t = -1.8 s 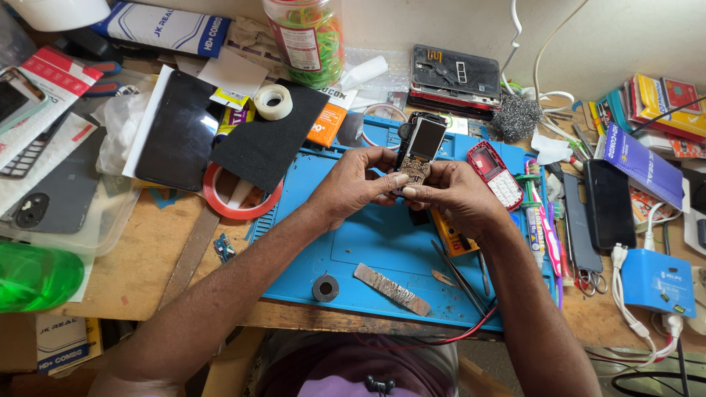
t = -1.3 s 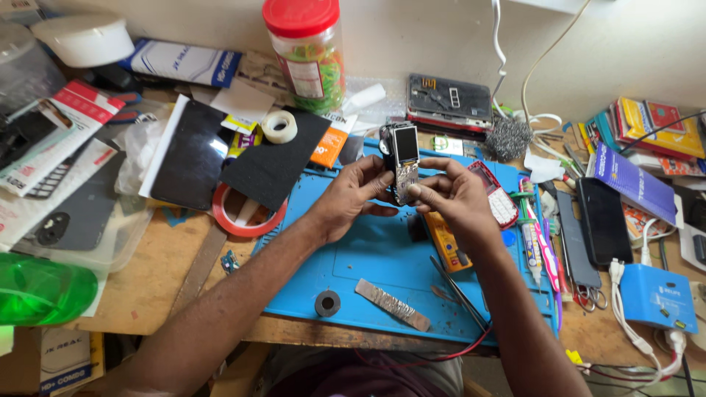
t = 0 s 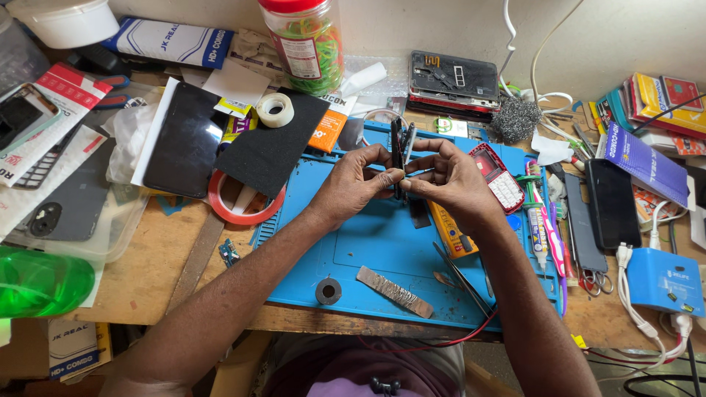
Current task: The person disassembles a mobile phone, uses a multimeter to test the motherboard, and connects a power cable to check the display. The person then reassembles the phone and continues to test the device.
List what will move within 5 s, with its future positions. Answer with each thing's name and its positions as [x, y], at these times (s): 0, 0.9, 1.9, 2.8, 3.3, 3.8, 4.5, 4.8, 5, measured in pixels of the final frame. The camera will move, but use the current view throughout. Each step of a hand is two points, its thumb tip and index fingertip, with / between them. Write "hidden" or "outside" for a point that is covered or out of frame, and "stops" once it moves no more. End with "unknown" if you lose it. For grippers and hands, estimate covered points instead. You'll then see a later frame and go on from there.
black keypad phone without covers: [402, 158] [397, 156] [404, 148] [408, 156] [411, 161] [413, 164] [416, 167] stops
left hand: [401, 175]/[396, 175] [399, 171]/[391, 175] [397, 159]/[397, 154] [398, 164]/[401, 161] [402, 174]/[404, 164] [404, 178]/[406, 166] stops
right hand: [408, 184]/[413, 147] [405, 180]/[410, 139] [410, 173]/[409, 161] [414, 166]/[443, 119] [428, 167]/[443, 140] [440, 156]/[448, 144] [431, 166]/[438, 159] [429, 164]/[431, 148] [436, 154]/[436, 144]

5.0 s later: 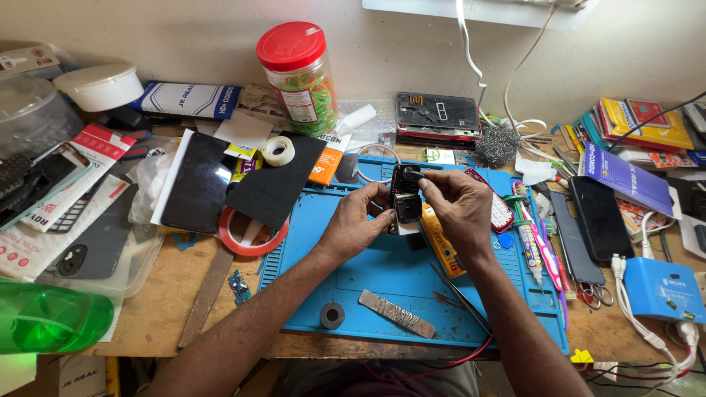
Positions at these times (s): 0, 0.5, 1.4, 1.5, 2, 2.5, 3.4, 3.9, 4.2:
black keypad phone without covers: [407, 200] [409, 203] [409, 208] [410, 207] [410, 210] [408, 214] [398, 210] [369, 204] [363, 230]
yellow multimeter: [441, 239] [441, 239] [441, 239] [441, 239] [441, 239] [441, 239] [441, 239] [441, 239] [458, 237]
left hand: [397, 213]/[398, 202] [399, 219]/[398, 209] [400, 220]/[402, 211] [400, 220]/[404, 210] [402, 224]/[405, 215] [401, 225]/[403, 219] [395, 237]/[389, 208] [358, 227]/[353, 203] [352, 247]/[349, 225]
right hand: [422, 185]/[421, 175] [417, 176]/[416, 173] [410, 190]/[413, 178] [413, 186]/[421, 172] [413, 181]/[408, 177] [424, 211]/[423, 186] [406, 203]/[404, 180] [504, 274]/[523, 239] [453, 272]/[483, 228]

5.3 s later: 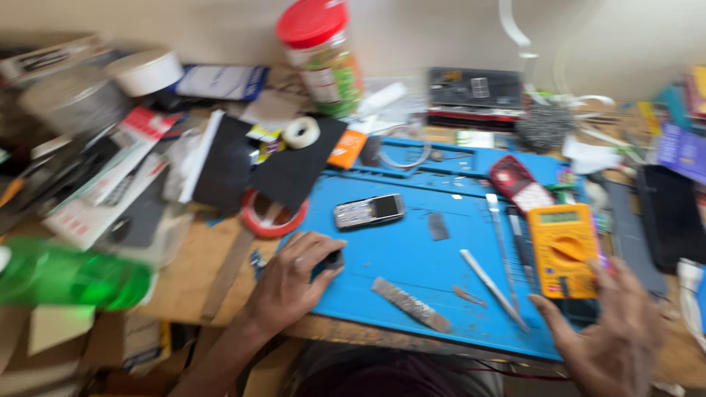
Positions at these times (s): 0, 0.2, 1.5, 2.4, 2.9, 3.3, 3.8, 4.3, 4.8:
black keypad phone without covers: [370, 211] [370, 211] [370, 211] [370, 211] [370, 211] [384, 212] [412, 192] [434, 166] [424, 169]
yellow multimeter: [564, 251] [564, 254] [616, 163] stops
red phone front cover with white keypad: [521, 185] [521, 185] [545, 186] [562, 159] [496, 219] stops
red phone back cover: hidden hidden hidden [519, 180] [521, 181] [509, 166] [509, 180] [527, 180] [527, 180]
black phone battery: hidden hidden hidden hidden [545, 190] [523, 174] [526, 189] [534, 178] [521, 171]
small black spool: [330, 260] [349, 269] [349, 269] [349, 269] [349, 269] [349, 269] [349, 269] [349, 269] hidden
left hand: [335, 276]/[341, 241] [354, 297]/[350, 241] [380, 313]/[370, 283] [372, 328]/[364, 295] [370, 283]/[377, 247] [378, 234]/[384, 199] [410, 210]/[411, 184] [424, 164]/[435, 152] [402, 165]/[426, 151]
right hand: [541, 305]/[602, 267] [543, 301]/[598, 265] [532, 214]/[543, 180] [559, 196]/[570, 150] [538, 196]/[538, 183] [537, 180]/[524, 171] [539, 196]/[502, 180] [542, 190]/[524, 165] [545, 170]/[535, 148]

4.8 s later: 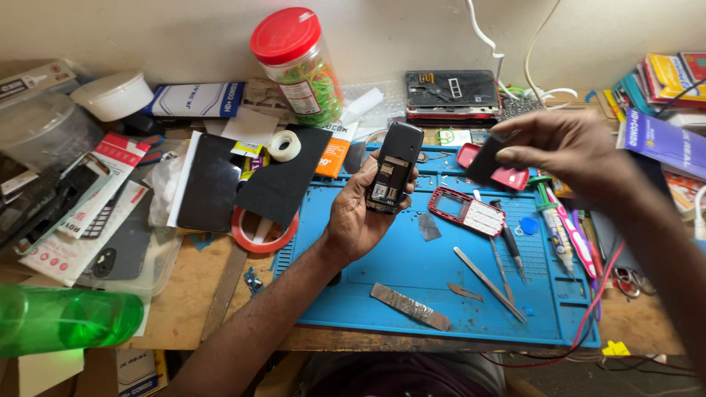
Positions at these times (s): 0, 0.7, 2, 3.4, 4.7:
black keypad phone without covers: [394, 168] [395, 169] [416, 169] [433, 258] [501, 274]
black phone battery: [487, 160] [421, 172] hidden hidden hidden
left hand: [372, 165]/[394, 150] [375, 165]/[397, 151] [393, 169]/[407, 153] [418, 282]/[428, 253] [491, 298]/[502, 278]
right hand: [508, 156]/[498, 136] [444, 168]/[434, 155] [412, 199]/[416, 162] [617, 390]/[628, 387] outside

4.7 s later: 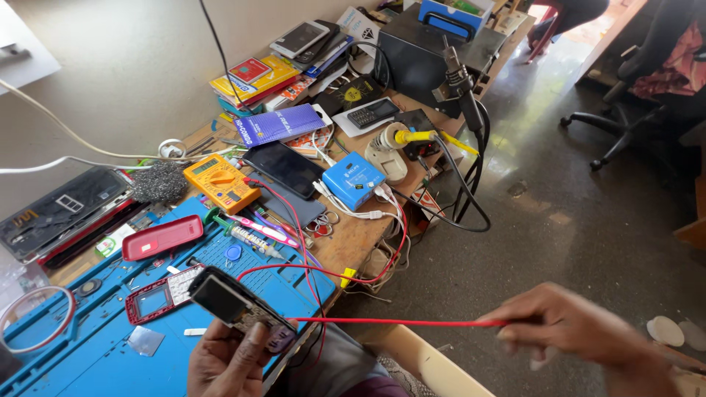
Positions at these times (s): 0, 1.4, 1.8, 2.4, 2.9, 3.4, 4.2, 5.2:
black keypad phone without covers: [242, 310] [136, 351] [112, 362] [180, 330] [218, 294] [167, 310] [123, 278] [132, 274]
red charging cable with white plug: [392, 321] [281, 390] [284, 395] outside outside outside [237, 383] [223, 375]
left hand: [258, 330]/[256, 305] [137, 356]/[147, 346] [136, 359]/[129, 349] [185, 363]/[176, 354] outside [62, 393]/[17, 370] [90, 323]/[79, 308] [107, 316]/[73, 291]
right hand: [507, 332]/[483, 318] [189, 360]/[179, 347] [198, 359]/[191, 345] [216, 348]/[203, 331] [240, 316]/[231, 301] [191, 331]/[182, 313] [136, 288]/[124, 280] [143, 288]/[134, 280]

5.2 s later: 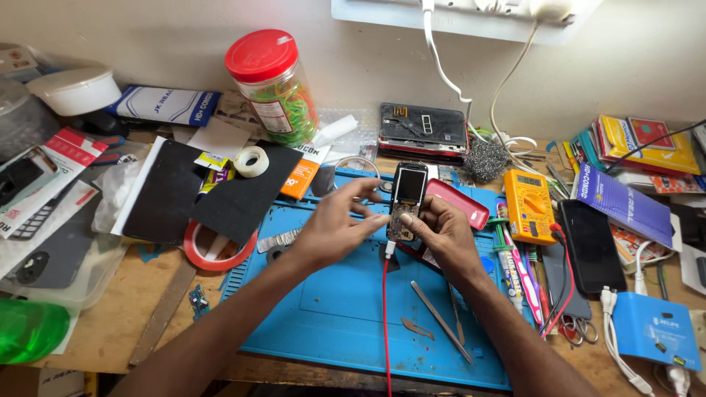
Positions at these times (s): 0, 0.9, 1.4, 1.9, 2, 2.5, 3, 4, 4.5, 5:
black keypad phone without covers: [407, 202] [393, 193] [368, 292] outside outside outside outside [371, 296] [388, 217] [400, 223]
red charging cable with white plug: [386, 331] [389, 346] outside outside outside outside outside outside outside [382, 351]
left hand: [388, 221]/[385, 184] [386, 209]/[389, 197] [360, 313]/[368, 298] outside outside outside outside [360, 319]/[364, 290] [382, 237]/[382, 197] [393, 242]/[389, 195]
right hand: [404, 218]/[402, 205] [396, 210]/[389, 194] [369, 317]/[362, 291] outside outside outside outside outside [438, 216]/[430, 193] [406, 242]/[399, 215]

